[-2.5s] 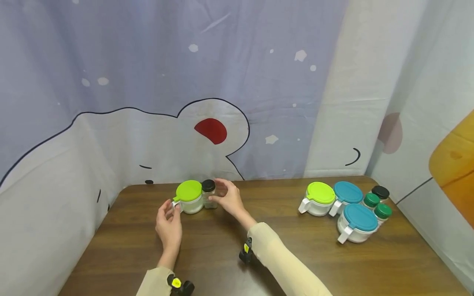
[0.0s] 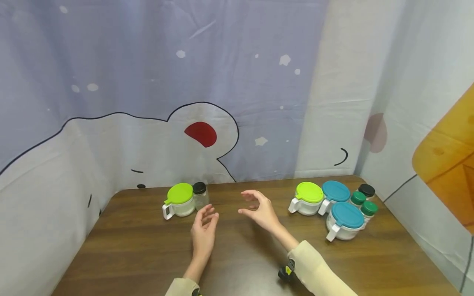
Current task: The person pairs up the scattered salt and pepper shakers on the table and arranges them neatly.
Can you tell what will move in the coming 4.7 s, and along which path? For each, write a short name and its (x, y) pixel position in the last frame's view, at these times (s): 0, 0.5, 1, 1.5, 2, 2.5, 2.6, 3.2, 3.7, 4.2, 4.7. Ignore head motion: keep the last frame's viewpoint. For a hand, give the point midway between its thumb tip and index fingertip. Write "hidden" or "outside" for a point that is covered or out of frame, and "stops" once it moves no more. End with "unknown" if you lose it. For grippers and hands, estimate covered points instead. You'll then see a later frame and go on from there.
left hand: (212, 208) (225, 213) (233, 216) (239, 215) (246, 214) (253, 213) (255, 213) (263, 211) (274, 209) (284, 209) (290, 209)
right hand: (239, 201) (246, 202) (255, 201) (261, 204) (270, 203) (281, 200) (283, 200) (297, 196) (307, 190) (316, 193) (326, 191)

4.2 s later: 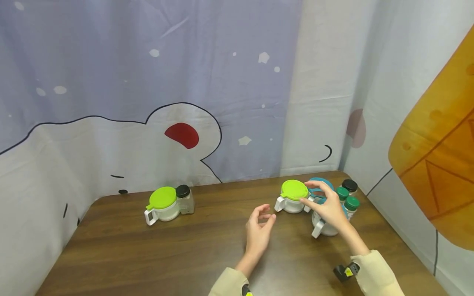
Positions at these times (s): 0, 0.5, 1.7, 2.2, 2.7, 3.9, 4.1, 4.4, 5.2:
left hand: (269, 209) (275, 208) (289, 214) (295, 214) (301, 216) (311, 220) (313, 220) (315, 223) (317, 227)
right hand: (300, 191) (309, 189) (334, 190) (344, 192) (346, 194) (346, 199) (346, 200) stops

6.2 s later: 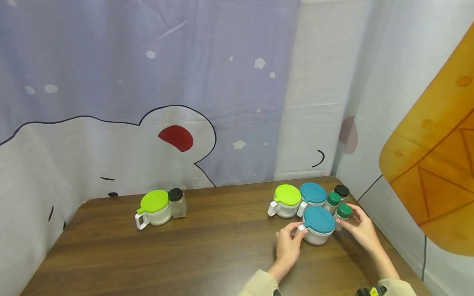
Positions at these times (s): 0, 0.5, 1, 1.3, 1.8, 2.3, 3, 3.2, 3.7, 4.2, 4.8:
white seasoning pot with blue lid: (318, 225) (317, 226) (316, 227) (314, 227) (311, 227) (306, 227) (297, 225) (293, 224) (285, 223) (278, 220) (269, 219)
small glass shaker with green cap: (341, 216) (340, 218) (339, 218) (338, 218) (336, 219) (333, 219) (327, 218) (324, 218) (316, 218) (308, 215) (297, 215)
left hand: (302, 224) (299, 225) (298, 226) (296, 227) (293, 227) (289, 227) (279, 225) (276, 225) (268, 225) (262, 223) (252, 222)
right hand: (336, 211) (335, 212) (334, 212) (333, 212) (331, 213) (328, 213) (322, 212) (320, 212) (311, 212) (303, 209) (293, 209)

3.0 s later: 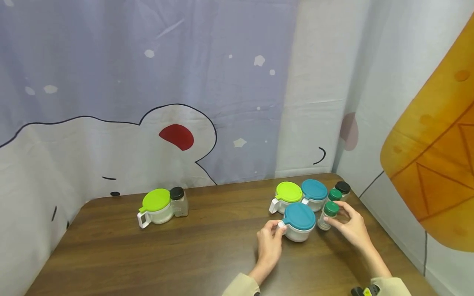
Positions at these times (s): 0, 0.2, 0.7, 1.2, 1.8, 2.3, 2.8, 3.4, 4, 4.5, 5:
white seasoning pot with blue lid: (298, 222) (295, 221) (286, 220) (280, 218) (270, 216) (262, 217) (255, 215) (242, 215) (234, 214) (229, 211) (226, 209)
small glass shaker with green cap: (328, 215) (326, 215) (318, 215) (309, 212) (298, 212) (290, 212) (282, 211) (270, 211) (260, 210) (254, 209) (249, 207)
left hand: (281, 223) (278, 223) (270, 222) (264, 221) (254, 220) (246, 220) (239, 220) (227, 221) (218, 219) (213, 217) (211, 215)
right hand: (324, 209) (321, 209) (313, 210) (304, 206) (294, 206) (286, 206) (279, 205) (266, 205) (256, 205) (250, 203) (246, 201)

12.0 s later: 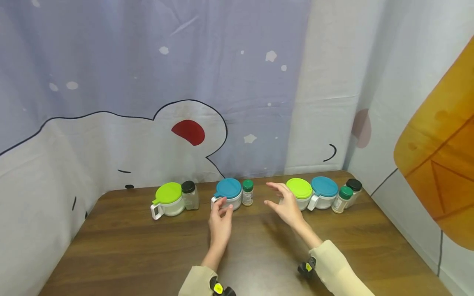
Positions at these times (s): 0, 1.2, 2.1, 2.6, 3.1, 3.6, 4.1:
left hand: (226, 201) (254, 204) (264, 201) (270, 199) (273, 197) (276, 195) (279, 193)
right hand: (263, 192) (283, 195) (300, 192) (307, 190) (314, 189) (321, 188) (329, 186)

